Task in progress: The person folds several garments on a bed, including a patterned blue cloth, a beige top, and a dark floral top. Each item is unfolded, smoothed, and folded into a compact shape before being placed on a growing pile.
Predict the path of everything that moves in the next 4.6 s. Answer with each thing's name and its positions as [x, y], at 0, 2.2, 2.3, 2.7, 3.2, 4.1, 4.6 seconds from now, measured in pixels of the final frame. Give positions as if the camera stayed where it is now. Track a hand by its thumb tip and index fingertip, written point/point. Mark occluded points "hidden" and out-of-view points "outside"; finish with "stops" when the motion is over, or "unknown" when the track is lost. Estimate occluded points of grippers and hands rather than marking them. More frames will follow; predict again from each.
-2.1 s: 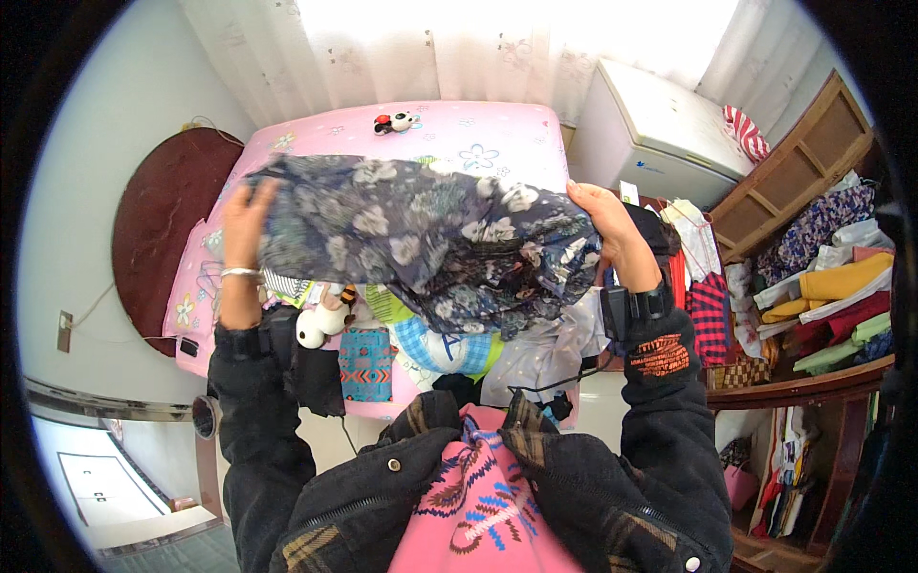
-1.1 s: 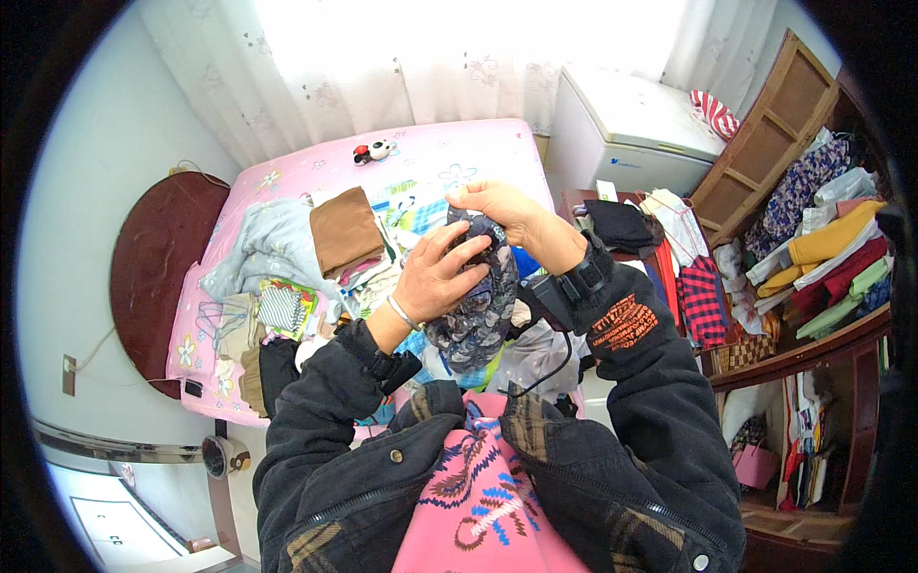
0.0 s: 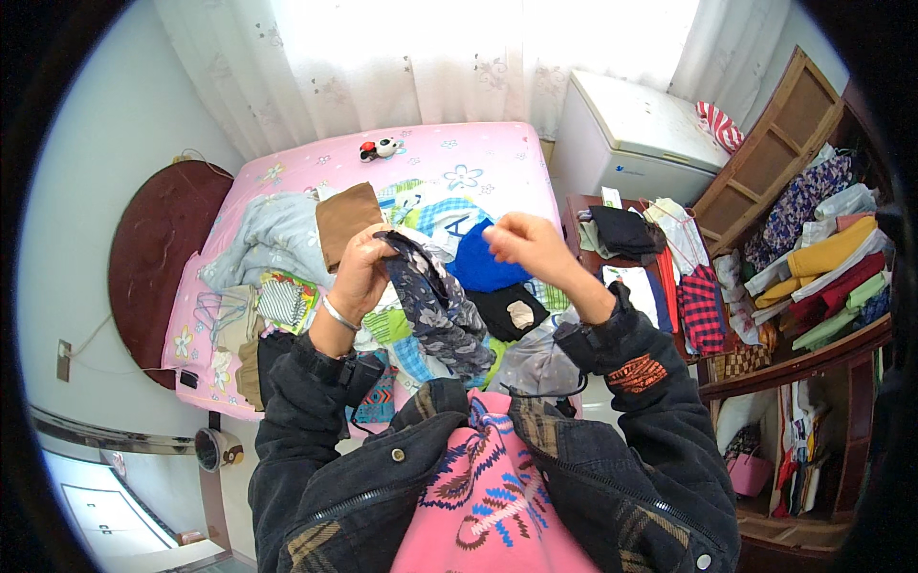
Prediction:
dark floral top: [438, 308] [456, 244] [455, 239] [455, 273] [472, 258] [419, 276] [451, 285]
left hand: [394, 249]/[403, 240] [511, 299]/[509, 284] [499, 287]/[495, 276] [404, 205]/[405, 230] [432, 277]/[418, 269] [368, 247]/[405, 229] [401, 291]/[404, 274]
right hand: [487, 239]/[490, 245] [515, 251]/[494, 246] [516, 249]/[495, 244] [463, 262]/[446, 243] [495, 171]/[457, 170] [475, 244]/[467, 234] [479, 222]/[464, 236]

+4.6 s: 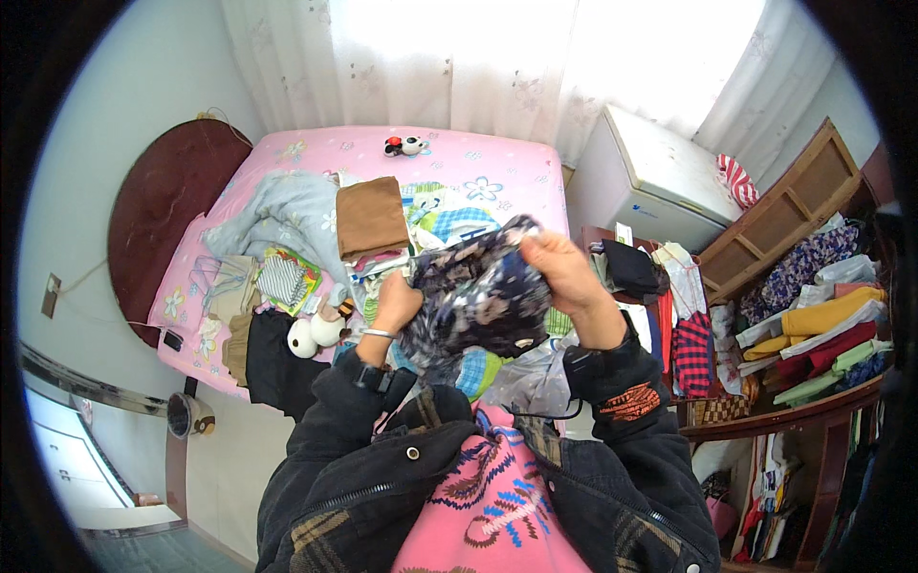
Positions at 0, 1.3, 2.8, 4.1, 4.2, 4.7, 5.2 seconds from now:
dark floral top: [476, 294] [473, 323] [511, 323] [455, 208] [459, 228] [447, 234] [429, 237]
left hand: [419, 291]/[424, 275] [531, 363]/[549, 365] [467, 292]/[485, 299] [341, 116]/[414, 114] [370, 94]/[452, 94] [496, 101]/[481, 112] [505, 136]/[478, 137]
right hand: [523, 239]/[506, 250] [485, 309]/[465, 302] [490, 303]/[471, 277] [631, 182]/[636, 163] [609, 184]/[609, 166] [486, 269]/[486, 229] [439, 241]/[427, 191]

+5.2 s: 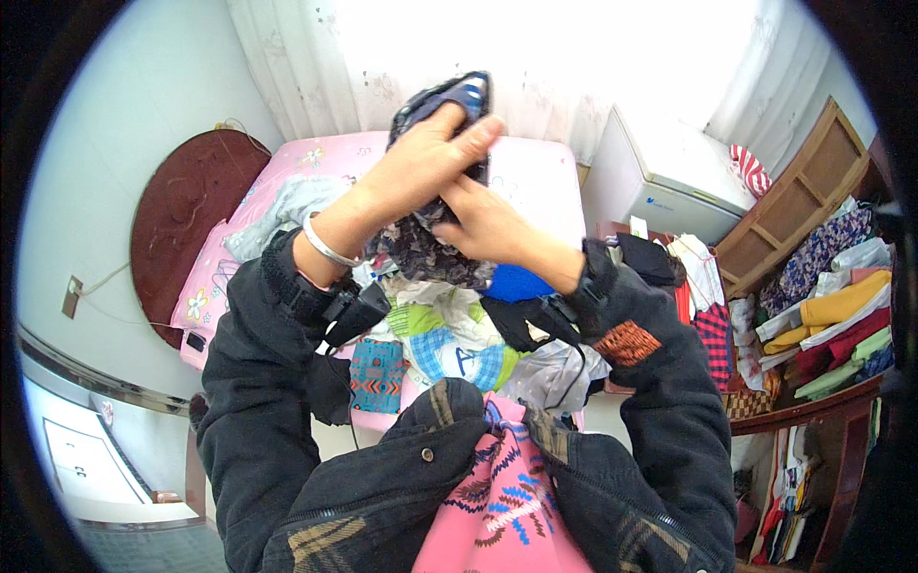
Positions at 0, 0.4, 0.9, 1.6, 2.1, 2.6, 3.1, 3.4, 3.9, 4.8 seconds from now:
dark floral top: [433, 222] [431, 258] [468, 269] [438, 225] [430, 189] [437, 228] [410, 218] [415, 272] [418, 241] [474, 306]
left hand: [490, 120]/[472, 126] [427, 149]/[401, 162] [441, 164]/[468, 182] [393, 136]/[433, 149] [321, 130]/[359, 127] [394, 126]/[446, 134] [338, 112]/[385, 112] [491, 139]/[471, 160] [421, 141]/[406, 133] [404, 200]/[384, 195]
right hand: [445, 229]/[432, 181] [462, 241]/[468, 230] [478, 154]/[480, 157] [459, 207]/[435, 209] [585, 121]/[585, 114] [467, 272]/[446, 281] [583, 165]/[580, 161] [444, 242]/[435, 216] [438, 222]/[439, 200] [496, 289]/[479, 269]

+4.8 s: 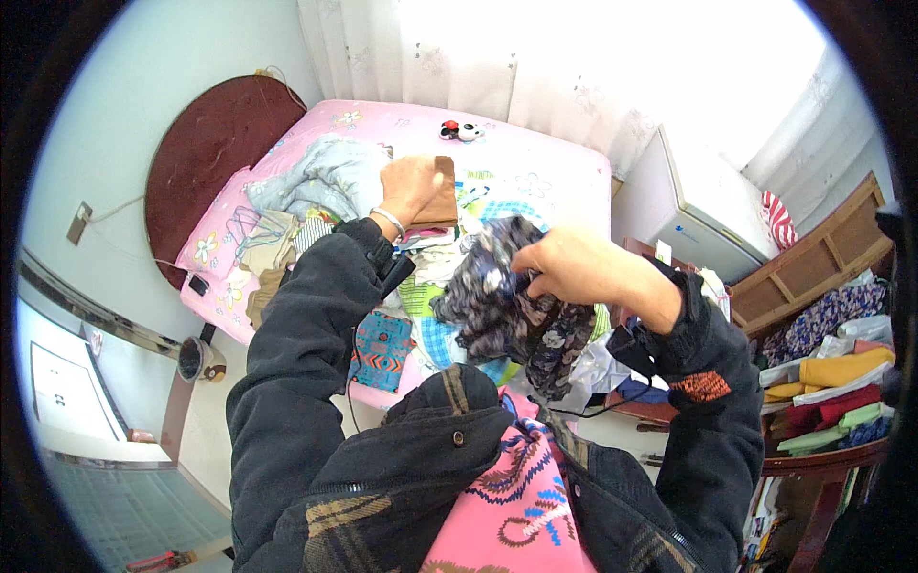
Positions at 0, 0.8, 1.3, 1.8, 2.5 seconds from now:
dark floral top: [514, 304] [576, 400] [578, 364] [581, 317] [545, 270]
left hand: [450, 180]/[430, 171] [532, 402]/[550, 395] [544, 320]/[539, 315] [559, 256]/[562, 259] [509, 186]/[514, 187]
right hand: [538, 291]/[525, 268] [632, 434]/[617, 407] [648, 412]/[651, 403] [638, 353]/[643, 340] [623, 280]/[624, 287]

